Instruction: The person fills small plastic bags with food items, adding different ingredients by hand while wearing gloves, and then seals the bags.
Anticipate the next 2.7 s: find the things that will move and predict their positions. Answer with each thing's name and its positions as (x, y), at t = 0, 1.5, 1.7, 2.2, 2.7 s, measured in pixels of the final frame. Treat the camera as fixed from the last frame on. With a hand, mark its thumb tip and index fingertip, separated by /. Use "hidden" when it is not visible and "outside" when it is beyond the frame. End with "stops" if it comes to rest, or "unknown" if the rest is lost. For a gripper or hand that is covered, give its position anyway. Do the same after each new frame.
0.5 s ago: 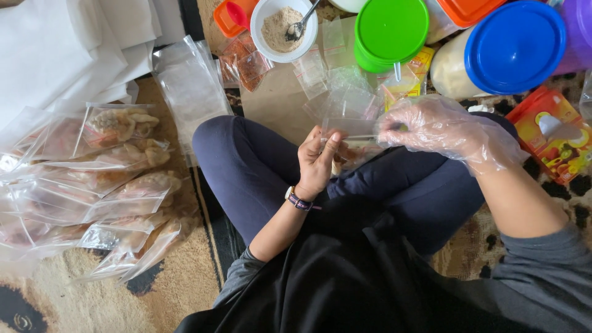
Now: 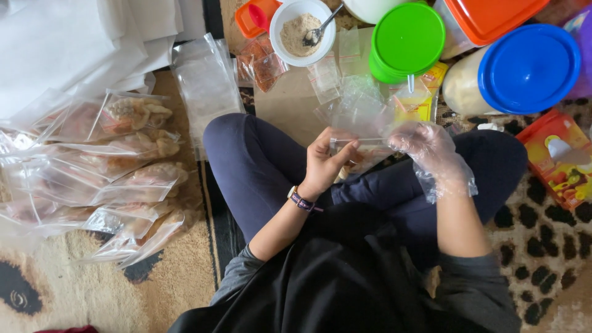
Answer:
clear zip bag with food: (363, 148) (368, 146) (370, 144) (366, 141) (366, 135)
left hand: (356, 141)/(355, 145) (372, 137)/(367, 135) (373, 134)/(370, 132) (340, 121)/(352, 118) (367, 166)/(355, 139)
right hand: (391, 139)/(392, 140) (383, 138)/(382, 135) (380, 135)/(378, 133) (390, 126)/(387, 124) (402, 120)/(396, 122)

